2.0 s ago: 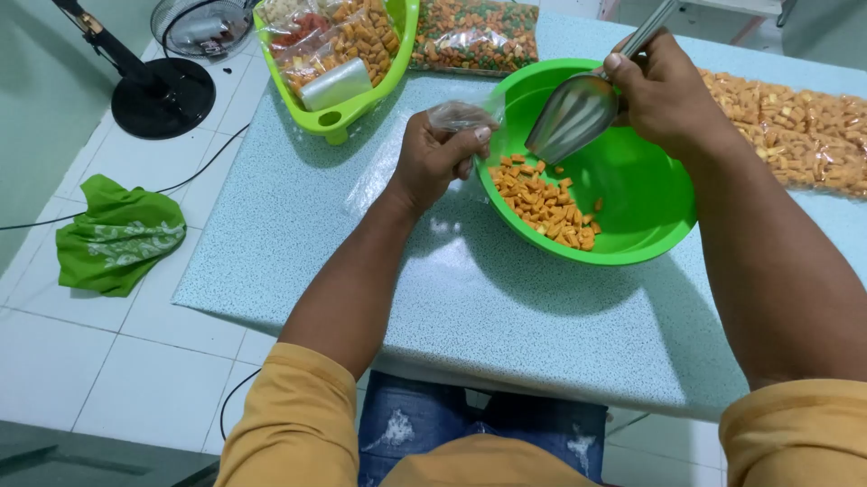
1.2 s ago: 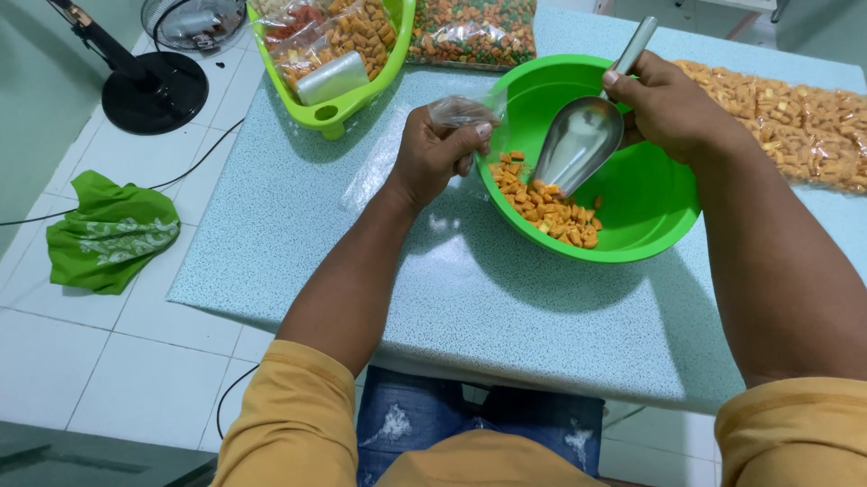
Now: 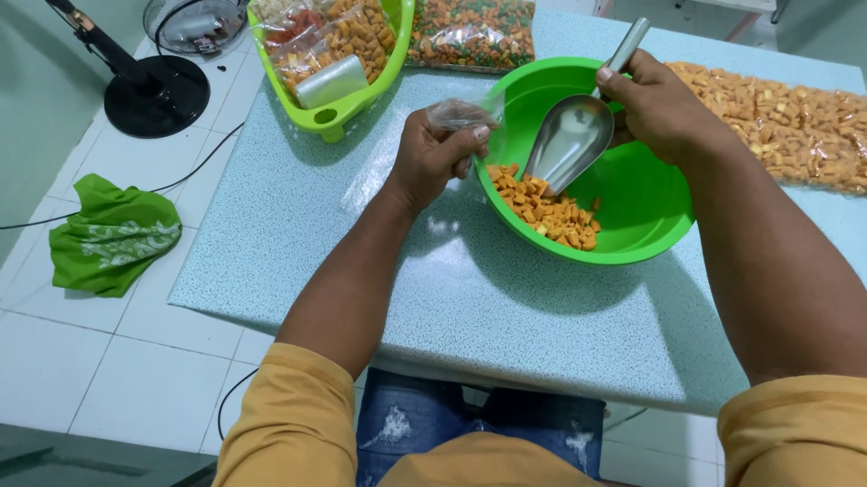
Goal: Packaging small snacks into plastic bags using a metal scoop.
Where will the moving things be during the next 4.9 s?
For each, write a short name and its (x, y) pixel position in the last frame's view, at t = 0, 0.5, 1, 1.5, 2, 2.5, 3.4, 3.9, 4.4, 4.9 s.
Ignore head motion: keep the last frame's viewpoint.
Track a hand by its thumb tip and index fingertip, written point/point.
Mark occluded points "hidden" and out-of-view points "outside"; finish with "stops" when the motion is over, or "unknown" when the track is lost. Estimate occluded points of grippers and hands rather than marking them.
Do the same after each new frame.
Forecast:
metal scoop: (576, 135) (578, 145) (596, 138) (653, 121) (667, 115) (670, 111) (668, 109) (671, 109) (667, 121) (662, 144)
small clear plastic bag: (466, 123) (466, 122) (467, 122) (466, 120) (456, 115) (491, 192) (534, 198) (547, 258) (561, 308) (559, 274)
left hand: (483, 131)/(494, 129) (482, 132)/(494, 130) (482, 130)/(494, 129) (482, 129)/(494, 126) (472, 119)/(477, 112) (509, 201)/(512, 200) (549, 207)/(546, 209) (554, 267)/(563, 264) (572, 324)/(573, 321) (571, 289)/(578, 275)
right hand: (602, 71)/(602, 85) (598, 79)/(599, 97) (615, 75)/(615, 91) (701, 55)/(698, 77) (718, 49)/(715, 77) (721, 46)/(718, 75) (724, 46)/(706, 65) (725, 48)/(708, 68) (721, 41)/(704, 71) (717, 49)/(691, 65)

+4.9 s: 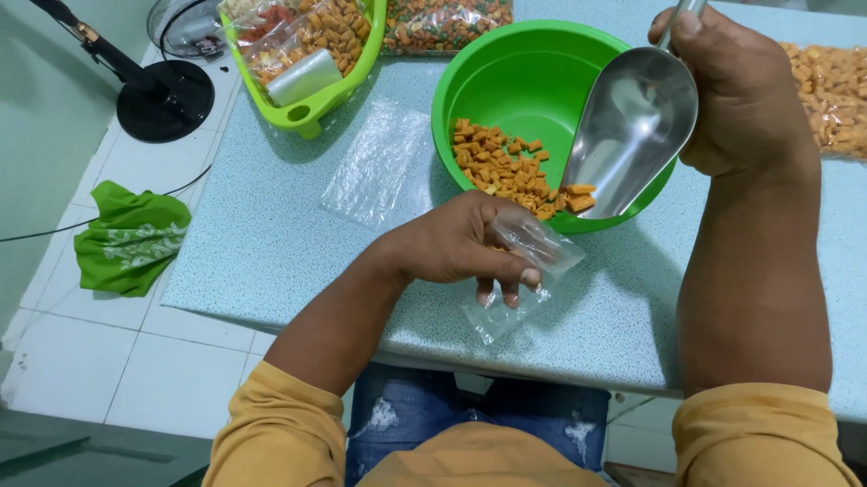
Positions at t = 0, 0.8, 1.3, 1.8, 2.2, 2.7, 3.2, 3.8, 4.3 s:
metal scoop: (634, 124) (618, 152) (581, 87) (572, 89) (566, 80) (548, 80) (548, 86) (541, 105) (541, 105)
small clear plastic bag: (524, 268) (523, 269) (448, 178) (400, 117) (412, 127) stops
left hand: (534, 284)/(545, 268) (528, 288)/(550, 254) (466, 198)/(478, 172) (429, 120)/(411, 117) (447, 134)/(420, 131) stops
right hand: (682, 17)/(660, 37) (716, 80)/(712, 33) (621, 33)/(637, 25) (619, 35)/(638, 31) (615, 20)/(628, 26) (585, 22)/(595, 21) (590, 24)/(598, 28) (576, 43)/(578, 54) (576, 41)/(571, 59)

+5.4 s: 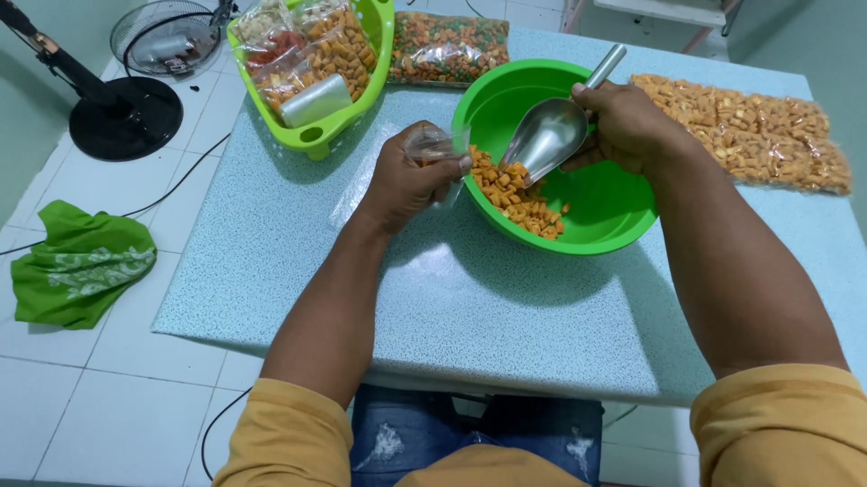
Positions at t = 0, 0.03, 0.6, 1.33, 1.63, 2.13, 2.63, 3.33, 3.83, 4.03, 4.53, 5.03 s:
metal scoop: (551, 134) (552, 134) (605, 119) (759, 80) (752, 72) (796, 69) (667, 118) (627, 142) (669, 136) stops
small clear plastic bag: (438, 153) (438, 153) (444, 148) (596, 162) (589, 180) (583, 171) (563, 116) (571, 121) (582, 150) (588, 147) (603, 138) (601, 135)
left hand: (472, 163)/(446, 160) (472, 163)/(446, 160) (475, 156)/(452, 154) (607, 181)/(606, 159) (603, 202)/(607, 175) (602, 199)/(608, 172) (581, 113)/(578, 111) (586, 101)/(593, 121) (608, 122)/(616, 139) (608, 132)/(611, 134) (593, 156)/(606, 134) (580, 147)/(598, 124)
right hand: (576, 87)/(570, 108) (576, 87)/(571, 107) (633, 70)/(618, 95) (779, 52)/(735, 74) (767, 38)/(738, 56) (782, 58)/(766, 42) (667, 81)/(664, 90) (656, 98)/(680, 94) (610, 142)/(616, 114) (618, 124)/(628, 113) (617, 118)/(635, 96) (621, 122)/(627, 88)

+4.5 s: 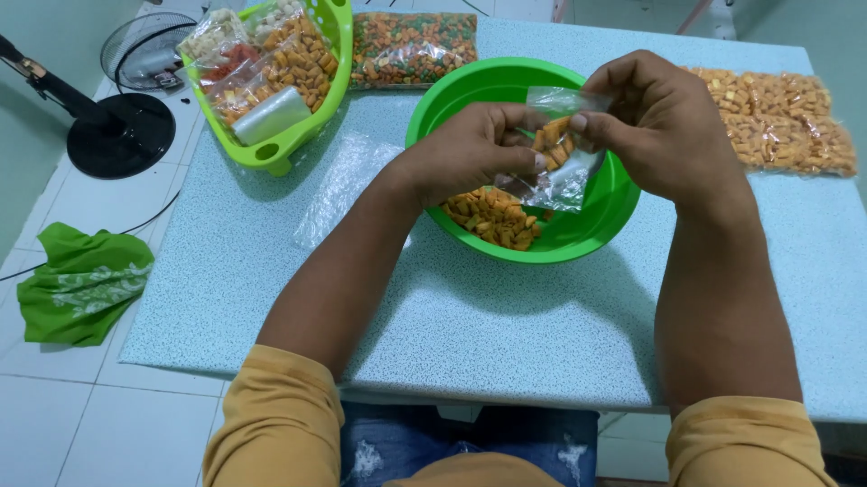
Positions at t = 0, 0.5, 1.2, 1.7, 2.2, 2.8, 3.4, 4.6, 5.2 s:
small clear plastic bag: (557, 146) (557, 143) (553, 138) (554, 135) (555, 131) (554, 130) (551, 127) (550, 122) (555, 114)
left hand: (546, 167)/(561, 142) (534, 157)/(553, 130) (542, 140)/(550, 127) (522, 151)/(545, 117) (530, 141)/(548, 117) (545, 148)/(542, 117) (544, 147)/(541, 126) (532, 132)/(535, 114) (540, 130)/(534, 112)
right hand: (571, 124)/(588, 99) (576, 128)/(581, 91) (577, 135)/(579, 89) (576, 139)/(577, 85) (566, 156)/(573, 90) (555, 158)/(561, 103) (559, 151)/(561, 99) (558, 134)/(562, 84) (560, 132)/(565, 105)

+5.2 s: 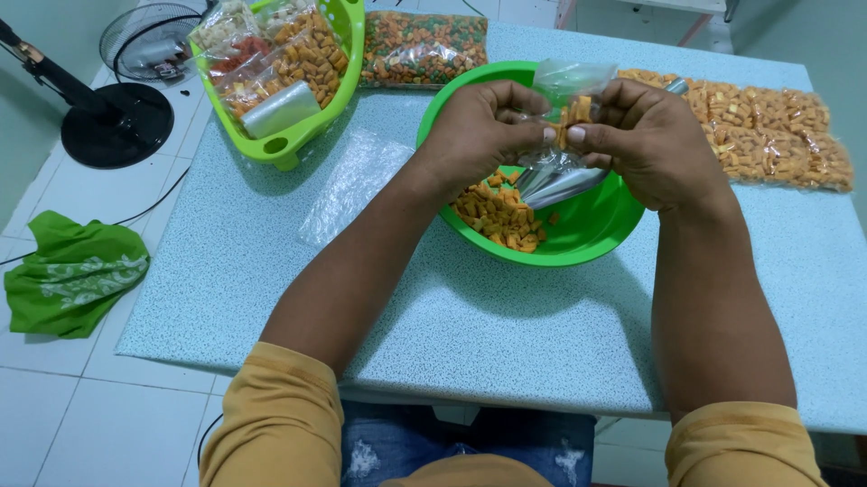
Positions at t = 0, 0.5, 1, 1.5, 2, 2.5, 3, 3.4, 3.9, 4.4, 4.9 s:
small clear plastic bag: (568, 118) (567, 116) (571, 112) (568, 114) (582, 96) (577, 98) (571, 105) (568, 107) stops
left hand: (552, 133)/(547, 115) (545, 127)/(547, 104) (535, 132)/(547, 102) (546, 120)/(548, 106) (552, 117)/(546, 121) (546, 116)/(547, 120) (533, 120)/(542, 110) (526, 123)/(540, 114) (525, 129)/(543, 115) (520, 125)/(541, 114) (531, 126)/(541, 111)
right hand: (572, 136)/(578, 110) (578, 125)/(591, 104) (580, 122)/(588, 100) (579, 120)/(590, 105) (594, 106)/(602, 79) (587, 109)/(601, 88) (571, 106)/(587, 100) (568, 113)/(577, 101) (568, 114)/(575, 100) (567, 125)/(577, 112) (568, 122)/(572, 106)

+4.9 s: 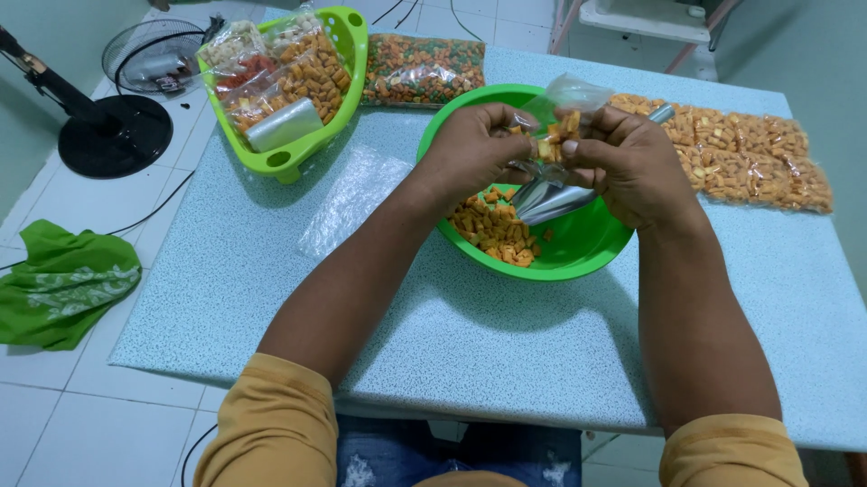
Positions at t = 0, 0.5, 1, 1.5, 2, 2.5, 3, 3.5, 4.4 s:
small clear plastic bag: (559, 130) (553, 127) (552, 128) (553, 145) (569, 146) (561, 126) (559, 122) (557, 124) (557, 135)
left hand: (526, 146)/(536, 131) (535, 146)/(535, 123) (531, 141)/(533, 124) (539, 158)/(541, 139) (548, 151)/(525, 69) (542, 131)/(538, 122) (532, 134)/(534, 121) (530, 133)/(533, 121) (519, 144)/(538, 129)
right hand: (562, 142)/(566, 127) (550, 152)/(559, 128) (556, 143)/(564, 135) (572, 153)/(564, 157) (585, 148)/(578, 151) (577, 133)/(572, 135) (586, 114)/(570, 130) (570, 139)/(574, 133) (548, 139)/(552, 131)

